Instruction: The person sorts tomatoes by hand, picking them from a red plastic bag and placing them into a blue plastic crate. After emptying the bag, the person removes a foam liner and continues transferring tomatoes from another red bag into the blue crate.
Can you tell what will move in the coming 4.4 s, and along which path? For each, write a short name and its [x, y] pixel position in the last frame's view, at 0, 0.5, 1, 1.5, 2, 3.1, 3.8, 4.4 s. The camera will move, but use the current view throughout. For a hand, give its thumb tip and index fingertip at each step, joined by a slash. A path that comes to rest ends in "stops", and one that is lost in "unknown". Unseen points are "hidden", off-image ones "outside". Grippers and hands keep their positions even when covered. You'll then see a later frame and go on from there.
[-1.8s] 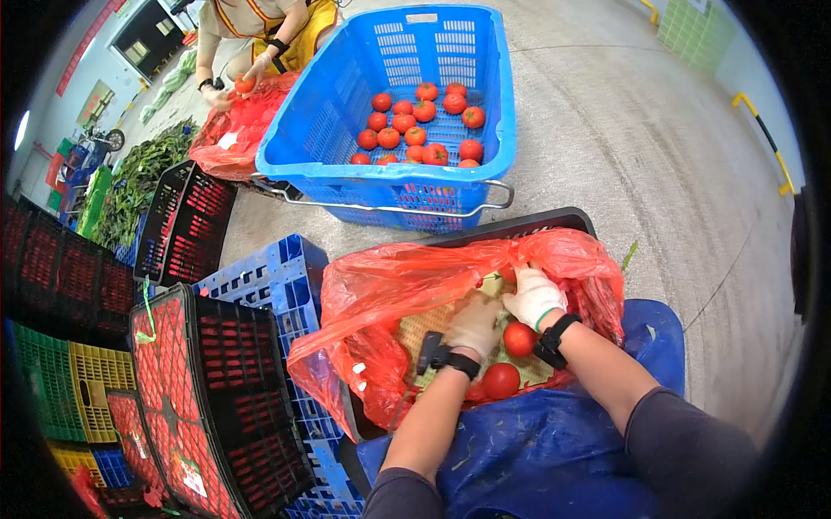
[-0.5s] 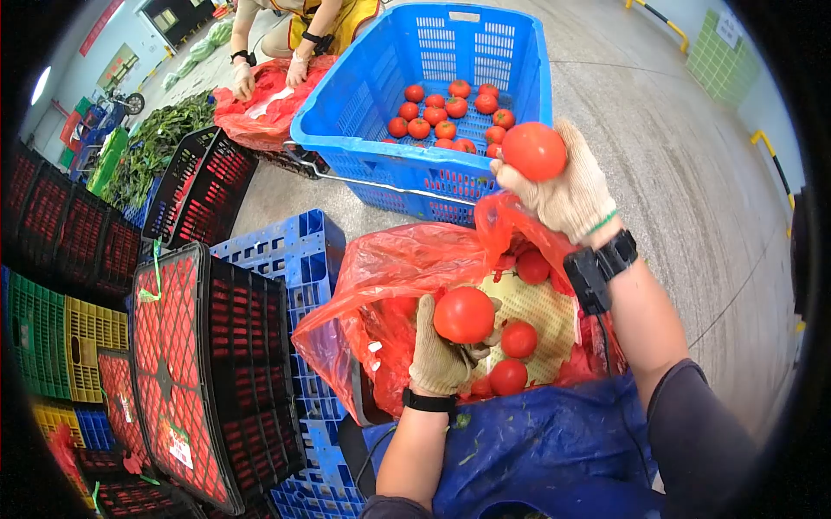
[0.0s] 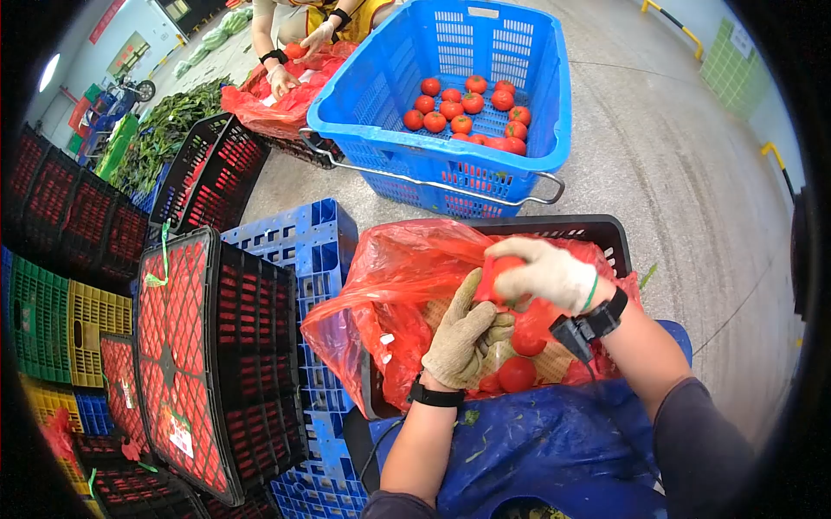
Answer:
red plastic bag: [435, 270] [435, 270] [435, 270] [435, 270] [435, 270] [472, 288] [477, 244] [459, 284]
red tomato: [501, 278] [544, 122] hidden hidden hidden hidden hidden hidden
red tomato: hidden hidden [433, 307] [412, 311] [456, 300] hidden hidden hidden
red tomato: hidden [447, 273] [444, 274] [474, 280] [516, 138] hidden hidden hidden
left hand: [486, 301]/[488, 277] [427, 292]/[411, 277] [432, 301]/[430, 288] [369, 303]/[424, 299] [445, 305]/[449, 289] [543, 334]/[533, 318] [495, 326]/[467, 317] [492, 334]/[468, 329]
right hand: [502, 284]/[491, 266] [562, 126]/[550, 123] [451, 289]/[443, 266] [475, 281]/[458, 265] [549, 159]/[522, 161] [560, 335]/[553, 315] [533, 174]/[540, 135] [612, 239]/[630, 206]

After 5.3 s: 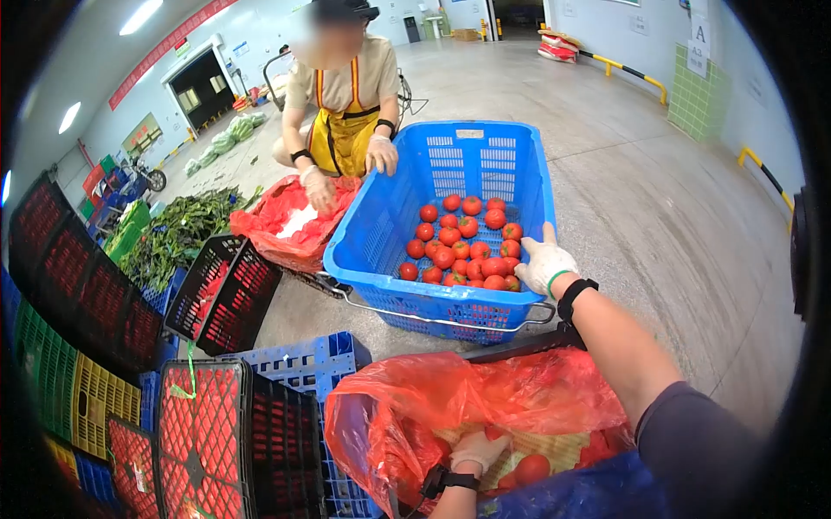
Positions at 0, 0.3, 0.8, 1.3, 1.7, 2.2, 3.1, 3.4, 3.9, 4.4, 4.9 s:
left hand: [511, 434]/[489, 441] [511, 441]/[488, 441] [512, 438]/[499, 436] [512, 439]/[497, 438] [514, 435]/[498, 441] [514, 435]/[496, 437] [512, 435]/[494, 440] [514, 445]/[504, 435] [509, 446]/[502, 440] [508, 433]/[490, 424] [488, 432]/[518, 426]
right hand: [522, 270]/[524, 247] [523, 250]/[538, 222] [537, 257]/[528, 231] [524, 251]/[532, 229] [529, 246]/[522, 230] [528, 247]/[521, 230] [524, 249]/[522, 225] [530, 238]/[540, 208] [546, 454]/[550, 450] [572, 418]/[573, 421] [556, 450]/[555, 425]

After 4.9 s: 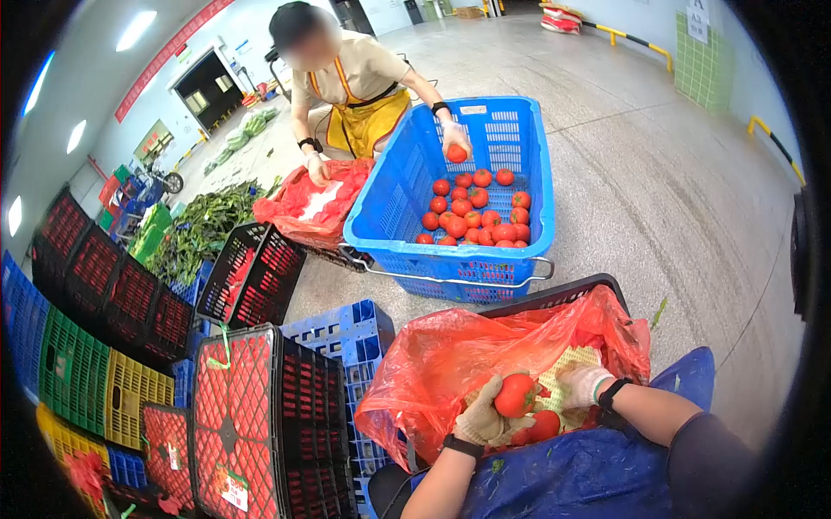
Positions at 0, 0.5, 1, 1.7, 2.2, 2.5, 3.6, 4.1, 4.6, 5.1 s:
red plastic bag: [491, 353] [491, 353] [491, 353] [491, 353] [491, 353] [491, 353] [491, 337] [510, 305] [514, 315] [533, 313]
red tomato: [515, 394] [467, 222] hidden hidden hidden hidden hidden hidden hidden hidden
red tomato: [543, 424] [540, 424] [535, 426] [553, 341] [530, 227] hidden hidden hidden hidden hidden
left hand: [494, 377]/[524, 375] [490, 217]/[454, 205] [506, 259]/[492, 244] [464, 409]/[459, 395] [459, 380]/[501, 380] [459, 366]/[502, 366] [477, 391]/[461, 377] [426, 318]/[405, 309] [553, 352]/[542, 336] [571, 349]/[555, 325]
right hand: [566, 406]/[565, 381] [553, 434]/[535, 421] [546, 441]/[534, 415] [559, 313]/[536, 329] [549, 209]/[526, 222] [519, 290]/[504, 283] [551, 324]/[548, 334] [569, 326]/[571, 315] [574, 344]/[571, 331] [568, 351]/[573, 337]

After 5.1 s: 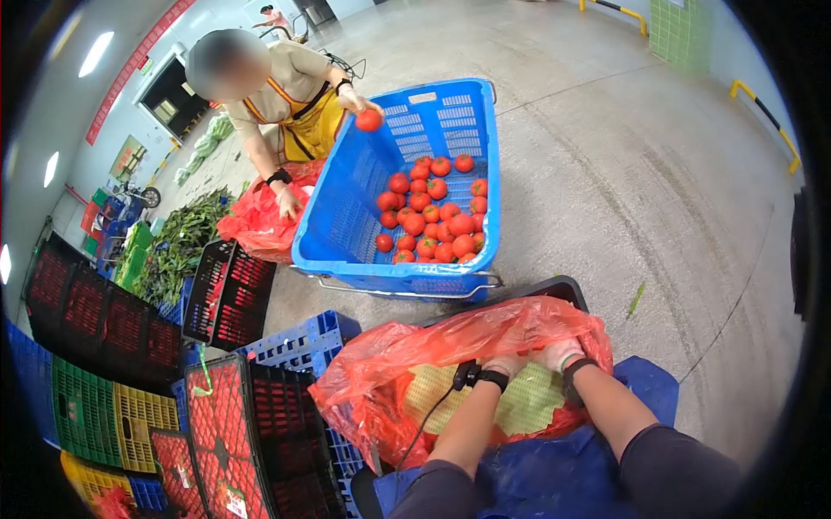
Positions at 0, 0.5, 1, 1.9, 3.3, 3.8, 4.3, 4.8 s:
red plastic bag: [457, 341] [457, 341] [457, 341] [457, 341] [457, 341] [457, 341] [457, 341] [429, 363]
red tomato: hidden [495, 427] [489, 442] [498, 361] [497, 358] [381, 322] hidden hidden
red tomato: hidden [515, 376] [495, 398] [482, 311] hidden hidden hidden hidden
left hand: [531, 353]/[516, 327] [477, 392]/[506, 391] [466, 407]/[503, 395] [493, 336]/[466, 294] [516, 376]/[480, 336] [414, 333]/[364, 309] [397, 396]/[402, 387] [422, 348]/[401, 330]
right hand: [530, 353]/[537, 337] [508, 369]/[520, 370] [539, 354]/[535, 347] [532, 334]/[523, 332] [523, 349]/[498, 353] [509, 363]/[502, 363] [510, 368]/[505, 372] [509, 372]/[506, 376]

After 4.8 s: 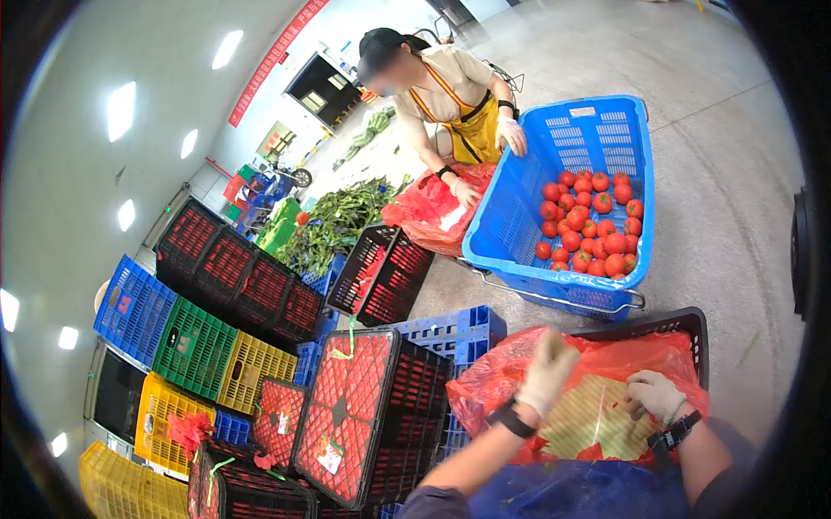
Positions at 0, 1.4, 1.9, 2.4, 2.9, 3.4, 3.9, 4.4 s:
red plastic bag: [574, 363] [583, 376] [583, 376] [583, 376] [553, 363] [547, 346] [561, 353] [574, 357]
pale green foam liner: [593, 418] [604, 422] [614, 416] [624, 414] [438, 375] [300, 397] [387, 413] [387, 413]
left hand: [570, 350]/[555, 331] [551, 402]/[539, 393] [563, 399]/[541, 393] [568, 416]/[562, 407] [364, 362]/[359, 353] [278, 444]/[282, 446] [574, 432]/[566, 395] [589, 410]/[585, 407]
right hand: [632, 389]/[628, 393] [632, 418]/[632, 404] [641, 419]/[647, 404] [638, 428]/[642, 425] [655, 402]/[657, 399] [661, 384]/[672, 368] [653, 394]/[664, 370] [650, 398]/[655, 379]

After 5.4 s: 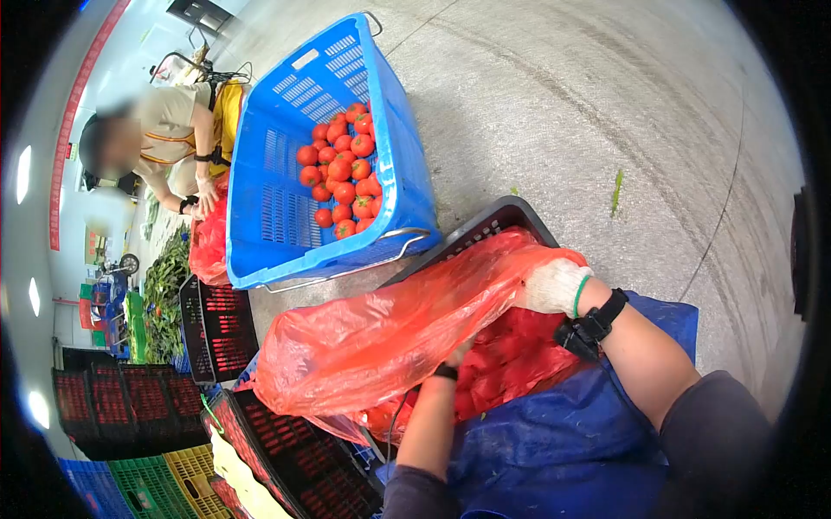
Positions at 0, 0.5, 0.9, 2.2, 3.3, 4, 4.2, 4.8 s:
red plastic bag: [415, 324] [428, 330] [427, 334] [438, 310] [408, 322] [394, 335] stops
red wrapping paper: hidden hidden hidden [341, 331] [405, 390] [423, 393] [439, 399] [420, 359]
left hand: [477, 310]/[477, 302] [472, 336]/[459, 317] [514, 322]/[509, 312] [351, 319]/[344, 309] [373, 382]/[370, 375] [397, 384]/[383, 358] [422, 381]/[419, 360] [404, 378]/[402, 364]
right hand: [508, 290]/[510, 279] [515, 285]/[522, 278] [521, 291]/[528, 287] [513, 302]/[517, 291] [481, 245]/[485, 237] [465, 306]/[465, 299] [431, 370]/[425, 361] [490, 305]/[494, 295]

